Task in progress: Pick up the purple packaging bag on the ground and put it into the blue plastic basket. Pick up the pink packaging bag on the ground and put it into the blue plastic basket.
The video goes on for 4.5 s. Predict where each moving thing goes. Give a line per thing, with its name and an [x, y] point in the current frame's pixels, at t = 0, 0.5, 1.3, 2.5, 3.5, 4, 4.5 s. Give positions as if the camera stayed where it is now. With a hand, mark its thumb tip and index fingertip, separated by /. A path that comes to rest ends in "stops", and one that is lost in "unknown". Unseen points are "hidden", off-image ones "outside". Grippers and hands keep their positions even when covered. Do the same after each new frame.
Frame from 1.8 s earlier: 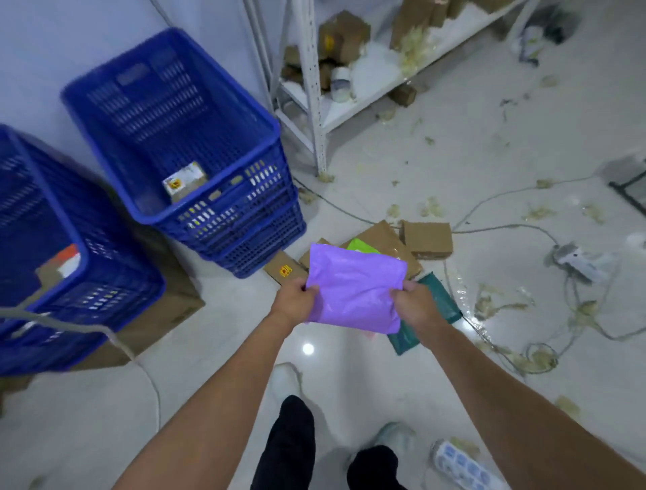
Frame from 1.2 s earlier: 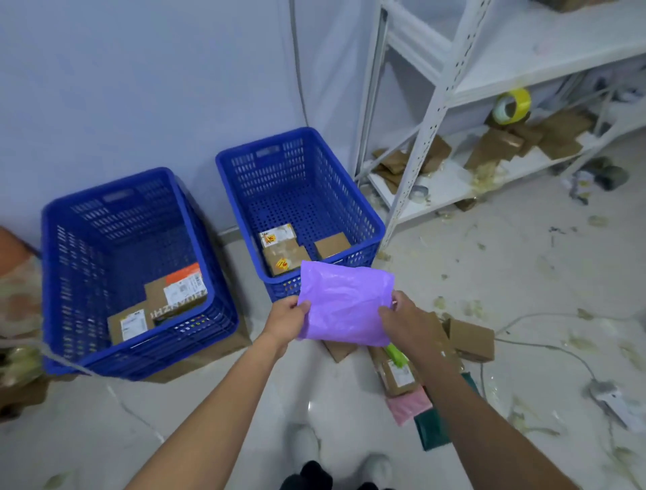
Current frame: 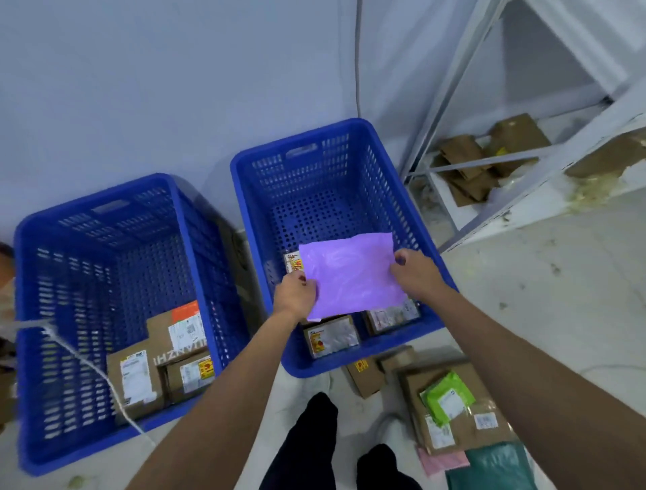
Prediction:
purple packaging bag: [351, 275] [329, 313] [338, 324] stops
left hand: [310, 281]/[309, 292] [320, 324]/[302, 327] [322, 313]/[301, 316] outside/[455, 474] outside outside outside
right hand: [393, 266]/[392, 268] [350, 310]/[363, 292] [359, 313]/[370, 309] outside outside outside outside

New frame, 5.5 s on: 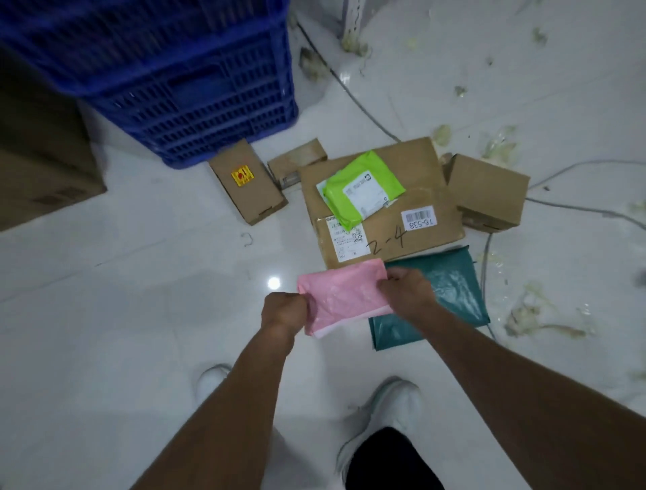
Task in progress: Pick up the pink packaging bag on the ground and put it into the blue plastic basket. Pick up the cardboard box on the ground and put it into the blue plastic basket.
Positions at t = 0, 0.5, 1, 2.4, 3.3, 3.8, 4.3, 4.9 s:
pink packaging bag: [344, 295] hidden hidden outside outside stops

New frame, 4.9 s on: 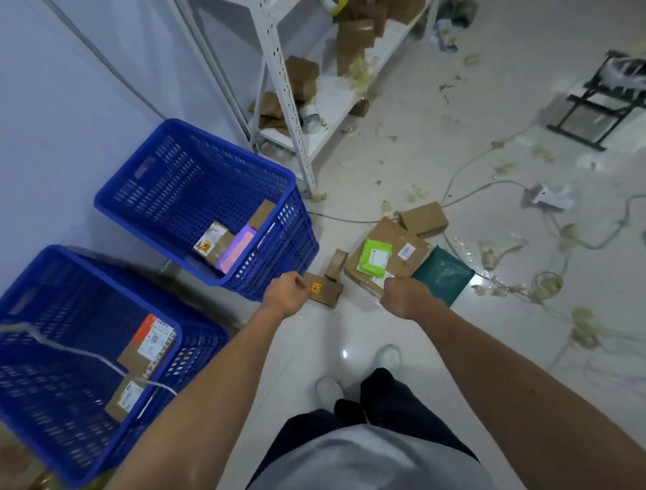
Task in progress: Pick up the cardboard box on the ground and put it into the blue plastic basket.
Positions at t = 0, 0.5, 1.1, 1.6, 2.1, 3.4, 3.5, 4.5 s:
cardboard box with yellow sticker: [321, 290] [321, 290] [321, 290] [318, 292] [318, 291] [335, 273] [329, 270] [141, 359]
left hand: [309, 290]/[307, 290] [315, 288]/[312, 280] [304, 299]/[302, 290] [308, 299]/[305, 286] [303, 294]/[316, 274] [316, 301]/[313, 261] [310, 301]/[305, 256] [146, 402]/[104, 351]
right hand: [383, 294]/[392, 294] [376, 296]/[381, 286] [331, 308]/[333, 292] [328, 303]/[336, 286] [317, 311]/[328, 287] [351, 296]/[347, 255] [348, 295]/[341, 249] [174, 380]/[144, 315]

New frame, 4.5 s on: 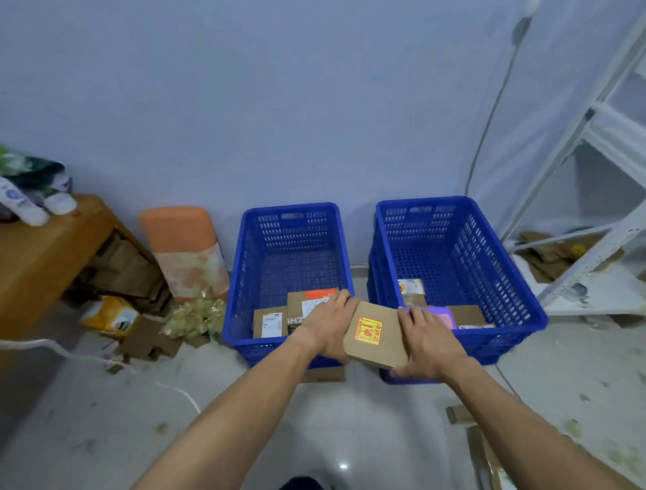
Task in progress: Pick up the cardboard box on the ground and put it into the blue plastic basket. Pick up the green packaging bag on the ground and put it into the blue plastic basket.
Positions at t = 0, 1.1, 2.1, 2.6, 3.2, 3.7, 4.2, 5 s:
cardboard box with yellow sticker: [376, 334] [304, 289] [312, 334] [312, 339] [318, 339] [318, 339] [318, 339] hidden
left hand: [348, 361]/[358, 305] [290, 310]/[283, 276] [287, 335]/[297, 312] [287, 337]/[298, 316] [283, 335]/[292, 316] [292, 311]/[288, 304] [330, 291]/[328, 294] [397, 335]/[398, 329]
right hand: [386, 373]/[399, 311] [317, 301]/[313, 266] [326, 340]/[319, 310] [325, 340]/[319, 312] [329, 325]/[324, 314] [328, 312]/[333, 302] [361, 319]/[379, 314] [440, 416]/[472, 425]

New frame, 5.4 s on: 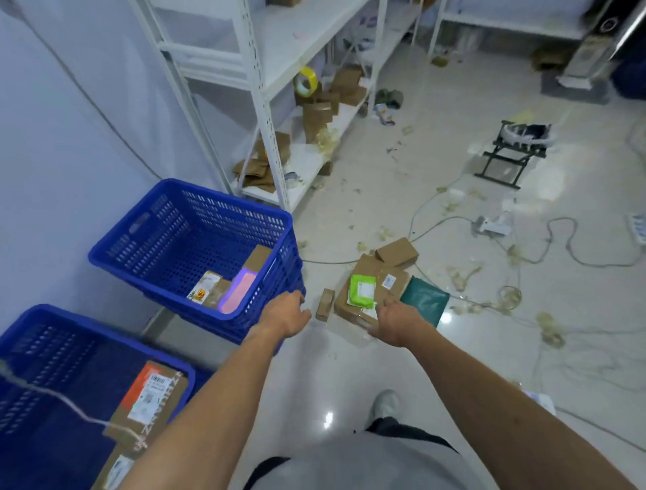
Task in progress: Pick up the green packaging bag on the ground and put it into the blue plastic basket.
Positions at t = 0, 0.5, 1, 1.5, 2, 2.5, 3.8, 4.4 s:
bright green packaging bag: [361, 291] [361, 291] [361, 291] [361, 291] [362, 293] [361, 287] [274, 237] [223, 253]
left hand: [306, 308]/[300, 300] [352, 291]/[341, 285] [355, 274]/[349, 272] [361, 282]/[364, 287] [361, 299]/[360, 304] [354, 294]/[356, 295] [255, 249]/[253, 253] [204, 267]/[204, 267]
right hand: [368, 325]/[382, 311] [419, 306]/[424, 295] [408, 284]/[413, 278] [384, 275]/[388, 275] [366, 280]/[368, 275] [371, 274]/[371, 277] [295, 217]/[297, 218] [238, 228]/[244, 233]

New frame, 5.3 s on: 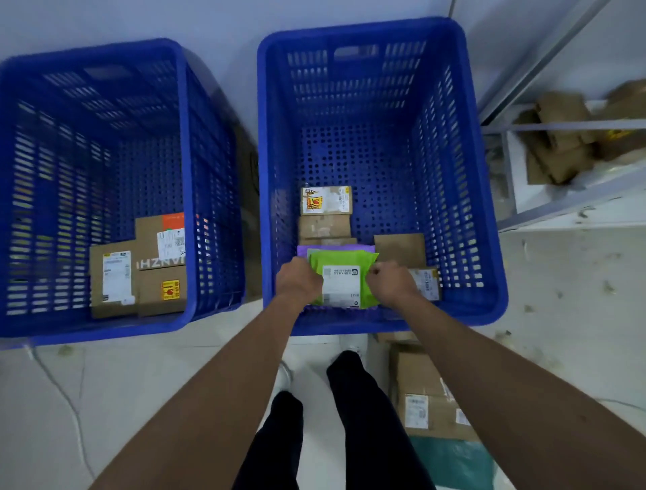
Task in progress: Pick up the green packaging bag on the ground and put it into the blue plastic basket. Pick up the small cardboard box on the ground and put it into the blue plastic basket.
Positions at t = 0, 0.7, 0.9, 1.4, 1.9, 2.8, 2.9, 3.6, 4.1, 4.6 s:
small taped cardboard box: [396, 337] [396, 337] [396, 337] [396, 337] [396, 337] [396, 337] [396, 337] [395, 337] [400, 344] [437, 387]
left hand: [306, 275]/[307, 279] [304, 277]/[308, 274] [302, 278]/[306, 274] [300, 366]/[296, 379] [377, 481]/[376, 484] [385, 381]/[383, 384] [380, 367]/[376, 371] [381, 327]/[380, 329] [392, 358]/[378, 326] [423, 410]/[416, 361]
right hand: [373, 273]/[370, 283] [366, 274]/[374, 285] [371, 290]/[380, 299] [413, 459]/[423, 447] outside [450, 389]/[455, 391] [438, 367]/[442, 369] [411, 326]/[412, 331] [400, 342]/[413, 320] [444, 417]/[460, 373]

